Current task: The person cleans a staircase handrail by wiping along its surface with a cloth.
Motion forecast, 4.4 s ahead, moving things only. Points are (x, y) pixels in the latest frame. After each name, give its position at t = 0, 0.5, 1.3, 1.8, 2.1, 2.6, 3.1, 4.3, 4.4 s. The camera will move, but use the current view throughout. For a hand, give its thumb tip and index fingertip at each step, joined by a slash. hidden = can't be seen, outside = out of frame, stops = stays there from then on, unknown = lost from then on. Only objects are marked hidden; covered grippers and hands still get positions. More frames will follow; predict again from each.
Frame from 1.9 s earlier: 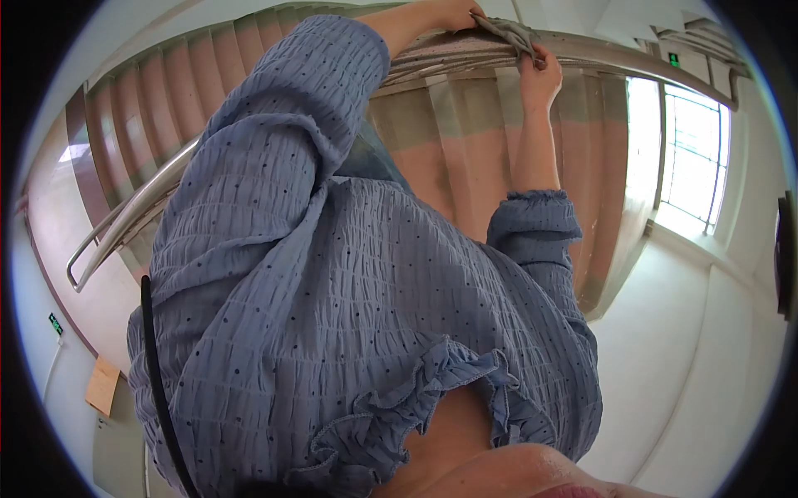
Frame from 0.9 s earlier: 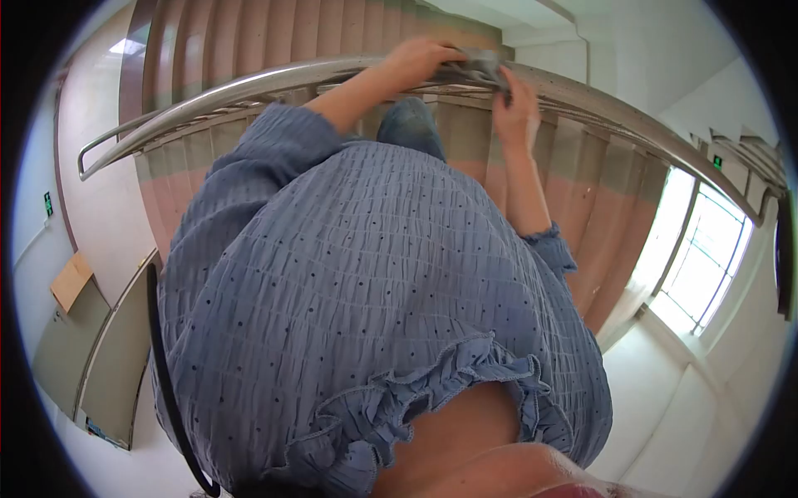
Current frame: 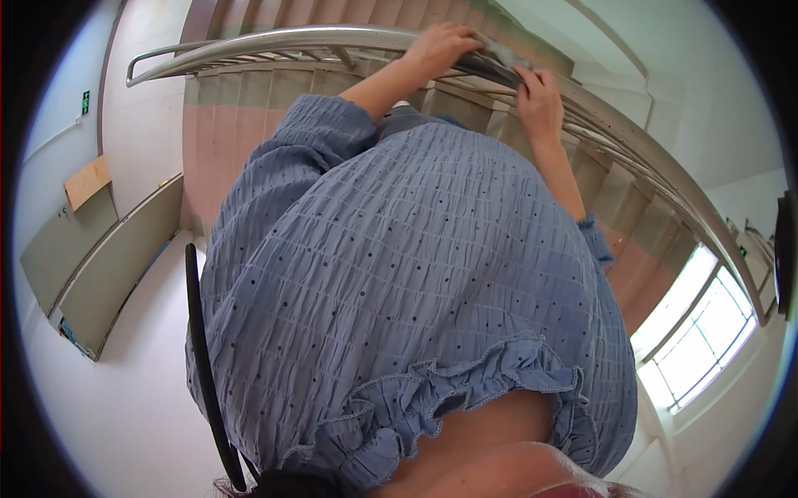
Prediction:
grey cleaning cloth: (500, 56) (491, 58) (499, 54) (518, 30) (483, 20) (562, 43) (554, 53) (578, 110) (562, 103)
left hand: (457, 47)/(482, 42) (449, 52)/(476, 43) (436, 34)/(476, 32) (466, 10)/(492, 14) (435, 11)/(461, 8) (522, 36)/(546, 34) (513, 51)/(540, 43) (542, 84)/(563, 92) (526, 78)/(545, 88)
right hand: (522, 84)/(516, 69) (516, 70)/(509, 54) (529, 74)/(527, 56) (548, 54)/(545, 41) (508, 48)/(501, 42) (584, 71)/(581, 62) (570, 78)/(575, 68) (612, 128)/(605, 116) (595, 120)/(588, 110)

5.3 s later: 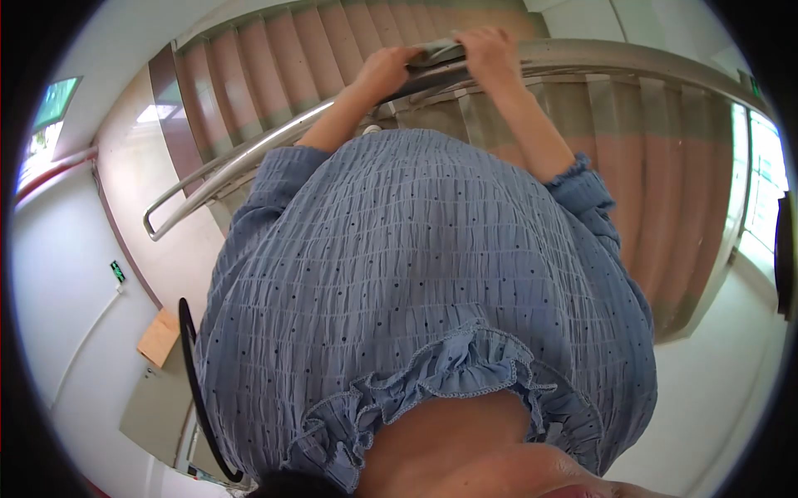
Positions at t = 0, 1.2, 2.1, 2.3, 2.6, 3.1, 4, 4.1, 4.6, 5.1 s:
grey cleaning cloth: (435, 51) (501, 61) (539, 75) (491, 57) (476, 59) (457, 58) (376, 74) (366, 74) (381, 70) (406, 52)
left hand: (402, 67)/(423, 55) (476, 73)/(489, 73) (540, 74)/(543, 76) (483, 68)/(484, 69) (459, 72)/(461, 71) (440, 80)/(445, 76) (342, 72)/(360, 66) (329, 76)/(347, 68) (349, 75)/(364, 67) (373, 61)/(388, 52)
right hand: (466, 43)/(457, 39) (513, 75)/(519, 72) (531, 67)/(535, 63) (477, 74)/(479, 67) (489, 77)/(492, 68) (475, 80)/(476, 70) (408, 77)/(403, 75) (404, 81)/(398, 77) (422, 60)/(413, 54) (436, 43)/(430, 42)

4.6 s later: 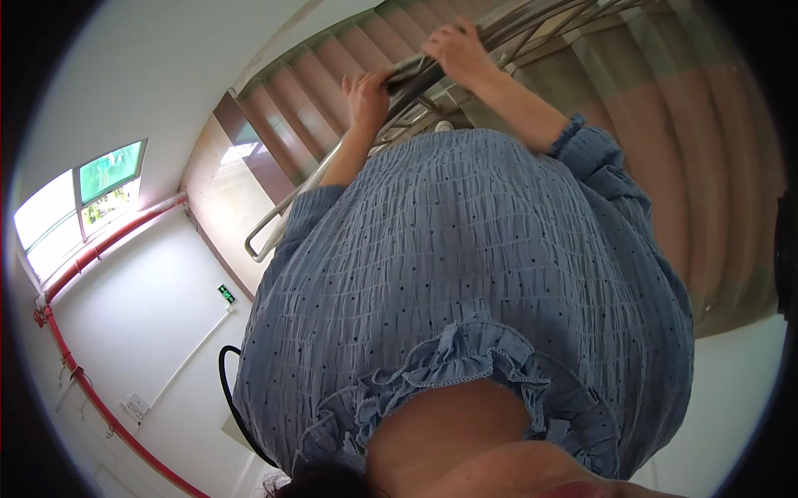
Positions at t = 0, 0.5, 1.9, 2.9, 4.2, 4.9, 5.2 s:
grey cleaning cloth: (407, 71) (423, 47) (425, 44) (433, 50) (439, 73) (403, 86) (413, 76)
left hand: (380, 84)/(391, 72) (396, 65)/(406, 53) (403, 61)/(401, 55) (409, 74)/(421, 57) (437, 103)/(447, 97) (395, 110)/(400, 96) (399, 104)/(402, 94)
right hand: (439, 50)/(429, 47) (447, 29)/(443, 30) (456, 27)/(455, 30) (471, 54)/(461, 48) (450, 90)/(442, 80) (435, 80)/(422, 79) (443, 62)/(433, 64)

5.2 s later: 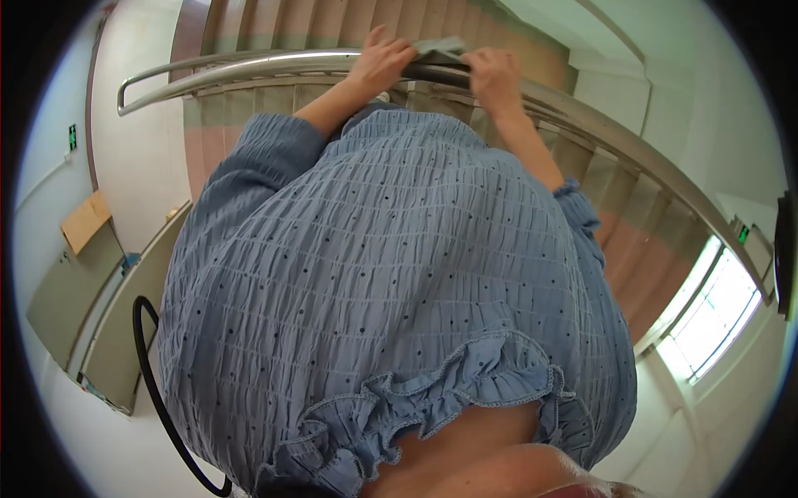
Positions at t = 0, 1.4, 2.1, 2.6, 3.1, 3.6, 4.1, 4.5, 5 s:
grey cleaning cloth: (439, 51) (458, 64) (436, 63) (426, 56) (453, 58) (559, 73) (466, 32) (472, 34) (511, 52)
left hand: (401, 58)/(412, 53) (414, 81)/(432, 68) (404, 85)/(417, 73) (394, 78)/(407, 64) (396, 49)/(414, 40) (518, 59)/(523, 53) (433, 23)/(433, 20) (436, 25)/(434, 24) (460, 49)/(476, 43)
right hand: (474, 66)/(464, 59) (494, 75)/(487, 66) (480, 81)/(472, 71) (473, 72)/(466, 61) (492, 75)/(495, 66) (595, 93)/(587, 74) (510, 39)/(496, 35) (511, 50)/(501, 49) (553, 65)/(536, 52)

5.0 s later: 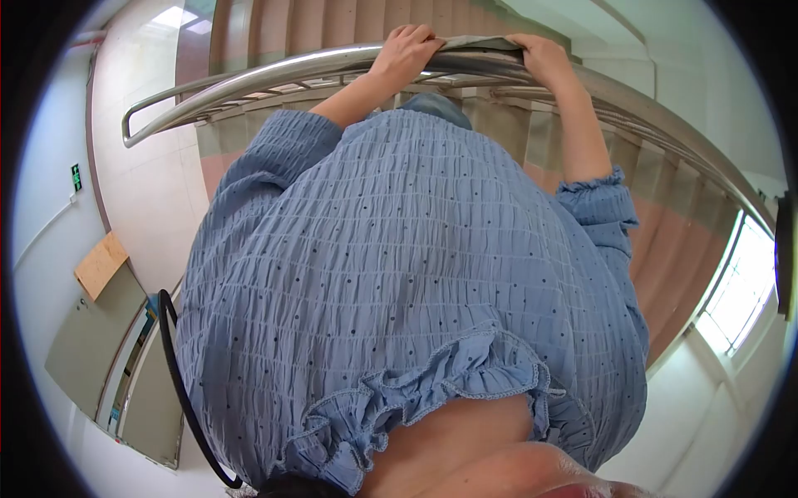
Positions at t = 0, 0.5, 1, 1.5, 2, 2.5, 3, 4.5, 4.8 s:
grey cleaning cloth: (479, 44) (495, 63) (468, 61) (463, 54) (410, 51) (412, 52) (452, 44) (450, 60) (489, 68)
left hand: (429, 50)/(443, 41) (458, 84)/(481, 80) (420, 77)/(446, 64) (415, 69)/(430, 58) (367, 63)/(372, 57) (367, 61)/(377, 46) (405, 59)/(416, 45) (405, 79)/(430, 66) (447, 87)/(470, 81)
right hand: (523, 47)/(504, 38) (550, 82)/(536, 68) (513, 82)/(503, 73) (512, 74)/(500, 62) (462, 55)/(447, 45) (456, 51)/(438, 44) (492, 41)/(478, 37) (483, 82)/(473, 74) (522, 94)/(515, 87)

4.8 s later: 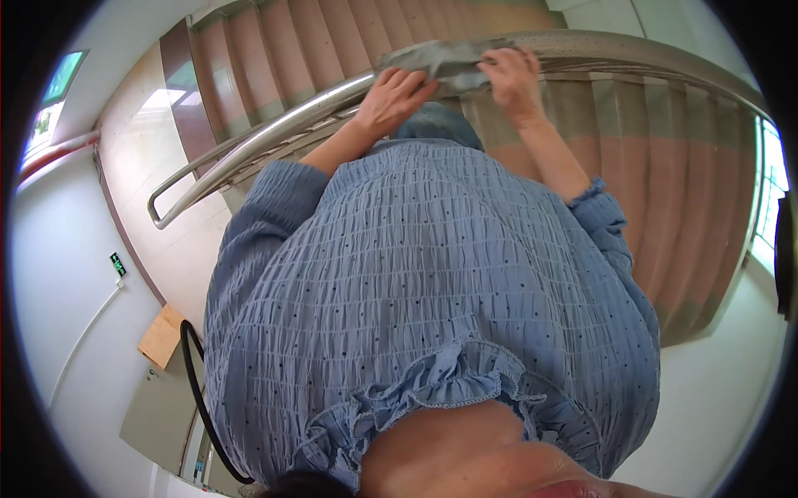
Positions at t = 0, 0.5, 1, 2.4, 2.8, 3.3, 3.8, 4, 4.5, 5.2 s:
grey cleaning cloth: (448, 63) (455, 51) (407, 48) (411, 52) (458, 49) (432, 54) (430, 50) (414, 60) (427, 59) (466, 66)
left hand: (416, 97)/(435, 83) (415, 66)/(434, 53) (367, 64)/(378, 55) (371, 76)/(382, 61) (413, 61)/(429, 46) (395, 73)/(406, 57) (390, 70)/(400, 55) (380, 80)/(391, 65) (393, 81)/(409, 63) (431, 84)/(447, 74)
right hand: (490, 76)/(480, 71) (494, 48)/(483, 43) (439, 45)/(426, 43) (445, 50)/(435, 45) (504, 47)/(491, 38) (472, 47)/(462, 41) (473, 43)/(457, 42) (452, 49)/(438, 49) (456, 60)/(446, 58) (502, 86)/(494, 78)

